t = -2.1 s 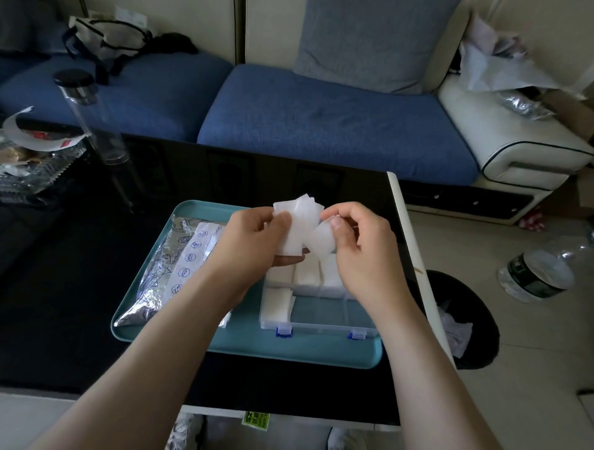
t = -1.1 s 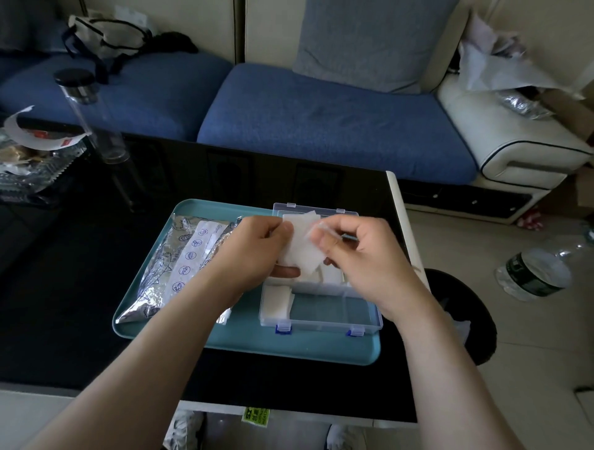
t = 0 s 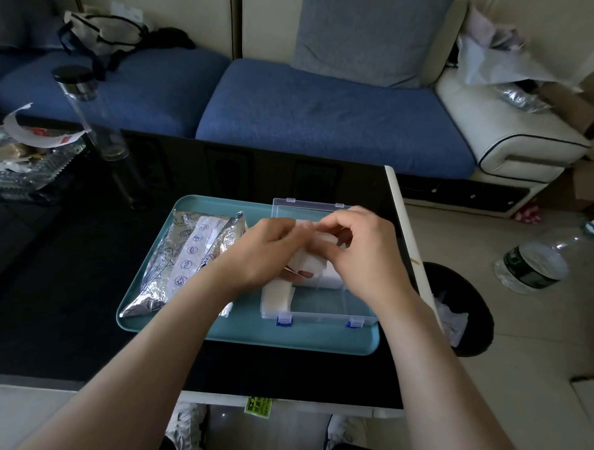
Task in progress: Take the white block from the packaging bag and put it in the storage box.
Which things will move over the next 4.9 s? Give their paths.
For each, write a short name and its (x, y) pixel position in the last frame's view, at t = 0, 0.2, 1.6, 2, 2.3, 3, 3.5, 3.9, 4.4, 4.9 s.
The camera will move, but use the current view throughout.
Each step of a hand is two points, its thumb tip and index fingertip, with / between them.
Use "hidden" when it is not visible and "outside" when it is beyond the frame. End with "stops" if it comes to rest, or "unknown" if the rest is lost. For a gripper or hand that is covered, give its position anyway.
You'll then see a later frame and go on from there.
stack of white square pads: (311, 252) (308, 242) (304, 215) (298, 218) (311, 218) (300, 229) (296, 248) (293, 245) (288, 233) (301, 240)
left hand: (309, 226)/(317, 245) (304, 245)/(306, 243) (298, 219)/(303, 228) (295, 227)/(288, 246) (287, 228)/(299, 240) (290, 233)/(306, 223) (290, 252)/(301, 250) (285, 253)/(301, 246) (289, 244)/(287, 230) (284, 234)/(286, 220)
right hand: (311, 241)/(314, 226) (313, 235)/(318, 210) (321, 216)/(317, 220) (315, 218)/(304, 227) (324, 215)/(326, 196) (310, 221)/(305, 220) (281, 269)/(286, 223) (279, 266)/(288, 216) (304, 233)/(290, 230) (309, 236)/(305, 229)

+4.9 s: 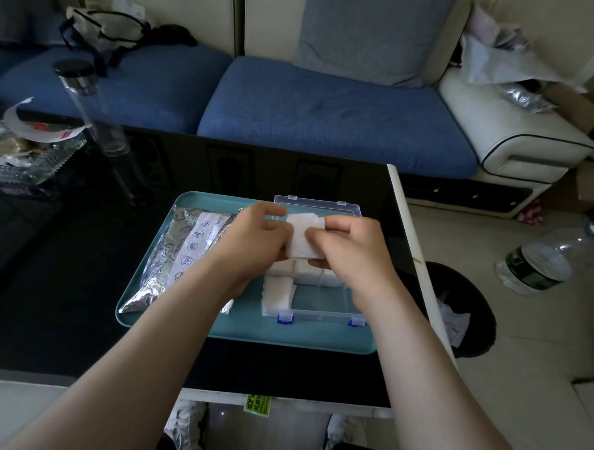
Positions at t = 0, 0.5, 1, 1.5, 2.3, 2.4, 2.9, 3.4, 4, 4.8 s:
silver foil packaging bag: (177, 255) (177, 255) (177, 255) (177, 255) (152, 266) (152, 262) (186, 273) (184, 271) (149, 259) (181, 259)
stack of white square pads: (303, 235) (295, 278) (282, 290) (277, 299) (280, 291) stops
stack of white square pads: hidden hidden hidden hidden hidden hidden (223, 255) (218, 247) (259, 206) (307, 213)
left hand: (285, 231)/(287, 216) (259, 240)/(275, 236) (261, 287)/(270, 265) (250, 287)/(272, 282) (240, 236)/(214, 223) (230, 230)/(210, 227) (188, 235)/(184, 236) (179, 233)/(179, 233) (238, 236)/(220, 201) (304, 208)/(316, 213)
right hand: (311, 233)/(307, 225) (304, 276)/(308, 270) (292, 283)/(297, 289) (277, 283)/(304, 292) (282, 253)/(268, 241) (268, 252)/(257, 240) (230, 264)/(236, 267) (227, 261)/(237, 270) (268, 221)/(266, 227) (324, 216)/(322, 215)

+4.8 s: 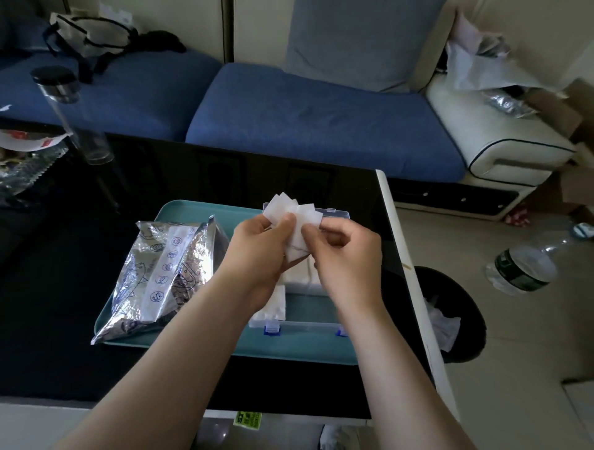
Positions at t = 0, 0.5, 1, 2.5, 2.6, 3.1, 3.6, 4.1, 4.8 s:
stack of white square pads: (293, 223) (296, 223) (286, 226) (294, 228) (294, 230) (296, 243) (298, 241) (295, 238) (291, 240)
left hand: (289, 218)/(302, 221) (288, 217)/(298, 224) (280, 209)/(283, 228) (266, 223)/(279, 239) (275, 227)/(289, 237) (271, 259)/(302, 250) (275, 241)/(305, 247) (274, 260)/(305, 241) (285, 244)/(302, 241)
right hand: (310, 226)/(308, 224) (312, 227)/(316, 223) (303, 229)/(309, 226) (312, 223)/(316, 216) (308, 223)/(308, 216) (295, 238)/(298, 221) (301, 231)/(306, 218) (307, 222)/(303, 213) (278, 256)/(288, 202)

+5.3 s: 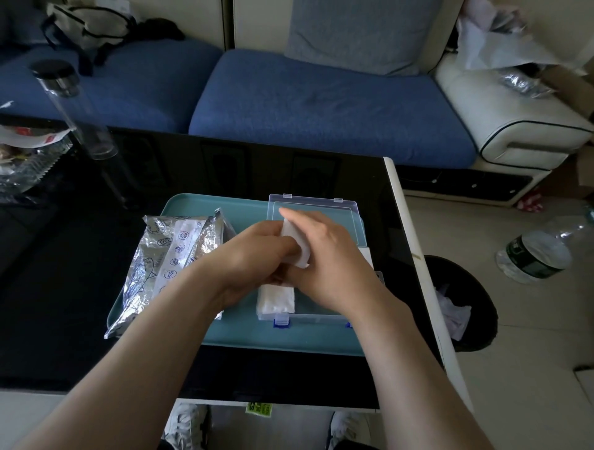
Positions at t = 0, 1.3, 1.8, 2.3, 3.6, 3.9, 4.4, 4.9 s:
silver foil packaging bag: (167, 264) (167, 264) (167, 264) (167, 264) (189, 279) (188, 282) (198, 281) (198, 281)
stack of white square pads: (296, 243) (315, 295) (305, 299) stops
left hand: (292, 257)/(310, 254) (296, 307)/(293, 288) (291, 308)/(286, 285) (292, 312)/(281, 287) (169, 244)/(165, 253) (168, 251)/(157, 253) (170, 244)/(161, 247) (178, 242)/(166, 244)
right hand: (279, 265)/(283, 210) (316, 281)/(315, 270) (306, 290)/(321, 276) (320, 296)/(300, 292) (204, 269)/(207, 264) (196, 270)/(195, 258) (213, 261)/(212, 277) (194, 263)/(204, 262)

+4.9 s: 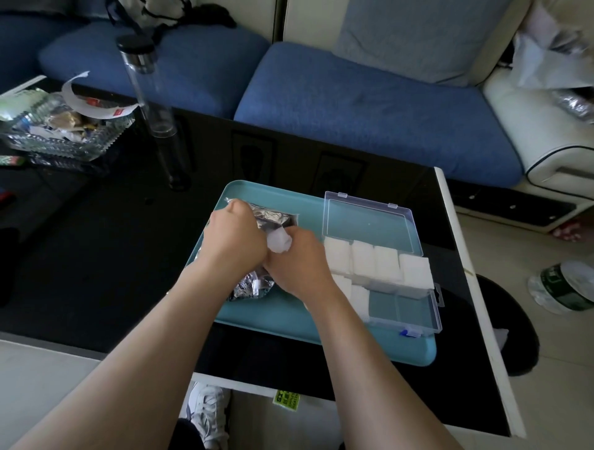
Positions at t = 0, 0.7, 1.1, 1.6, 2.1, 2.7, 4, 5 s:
silver foil packaging bag: (254, 269) (213, 245) (237, 242) stops
stack of white square pads: (278, 240) (322, 204) (363, 195) (385, 204) (401, 231) (391, 237) (370, 216) (363, 232)
left hand: (249, 229)/(242, 230) (290, 223)/(262, 204) (344, 189)/(346, 205) (354, 196)/(370, 203) (387, 220)/(400, 232) (376, 225)/(392, 232) (357, 223)/(369, 228) (370, 259)/(369, 240)
right hand: (263, 251)/(270, 251) (322, 223)/(315, 214) (368, 210)/(361, 195) (408, 212)/(416, 195) (414, 227)/(415, 209) (368, 253)/(389, 208) (399, 219)/(389, 219) (384, 222)/(379, 241)

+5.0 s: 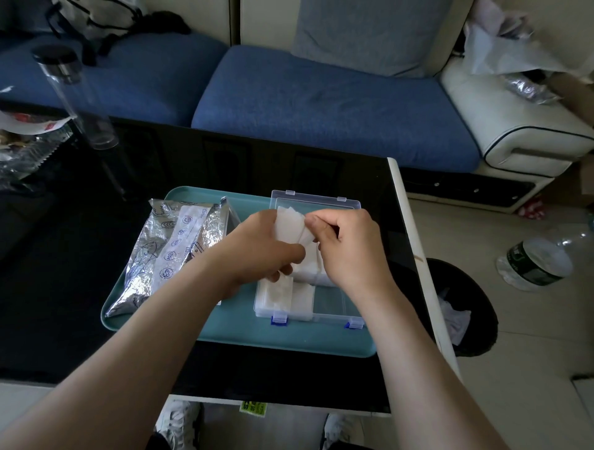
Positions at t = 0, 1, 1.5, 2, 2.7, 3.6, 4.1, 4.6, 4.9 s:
stack of white square pads: (291, 227) (285, 230) (288, 234) (286, 234) (283, 238) (317, 273) (301, 296) stops
left hand: (299, 254)/(299, 235) (302, 201)/(320, 234) (288, 179)/(333, 230) (317, 241)/(318, 246) (314, 244)/(314, 253) (288, 263)/(285, 251) (264, 287)/(268, 278) (264, 283)/(267, 279) (272, 234)/(256, 231)
right hand: (311, 216)/(309, 235) (302, 215)/(301, 207) (302, 214)/(304, 204) (281, 265)/(284, 208) (283, 269)/(272, 206) (328, 258)/(315, 251) (309, 282)/(304, 279) (296, 288)/(301, 281) (320, 271)/(314, 273)

